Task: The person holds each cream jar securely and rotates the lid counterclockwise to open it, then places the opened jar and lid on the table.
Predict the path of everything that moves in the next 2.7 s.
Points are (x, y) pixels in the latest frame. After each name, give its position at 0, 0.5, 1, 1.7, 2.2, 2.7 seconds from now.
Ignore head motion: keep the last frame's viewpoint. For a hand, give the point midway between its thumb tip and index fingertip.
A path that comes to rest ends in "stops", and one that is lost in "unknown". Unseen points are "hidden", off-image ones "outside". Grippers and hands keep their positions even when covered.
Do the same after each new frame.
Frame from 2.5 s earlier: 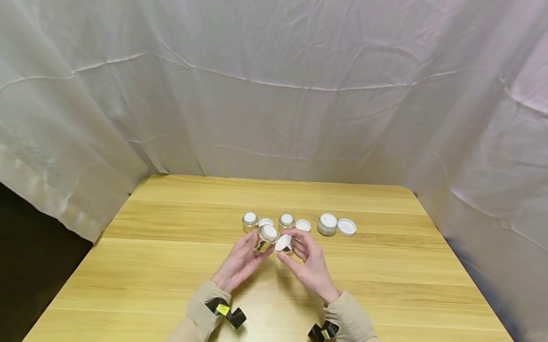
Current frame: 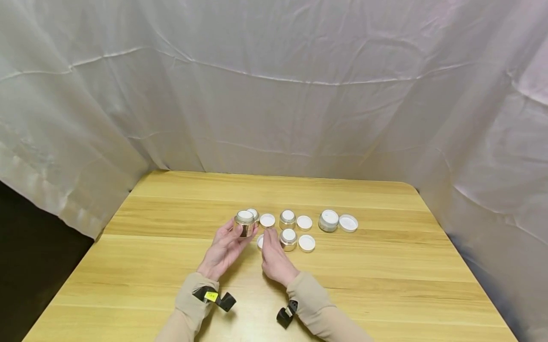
small gold cream jar: (245, 223) (243, 223) (238, 222) (242, 226) (245, 237) (247, 239)
left hand: (247, 220) (246, 219) (243, 220) (247, 226) (250, 237) (252, 239)
right hand: (269, 242) (268, 249) (290, 229) (310, 220) (315, 219) (316, 218)

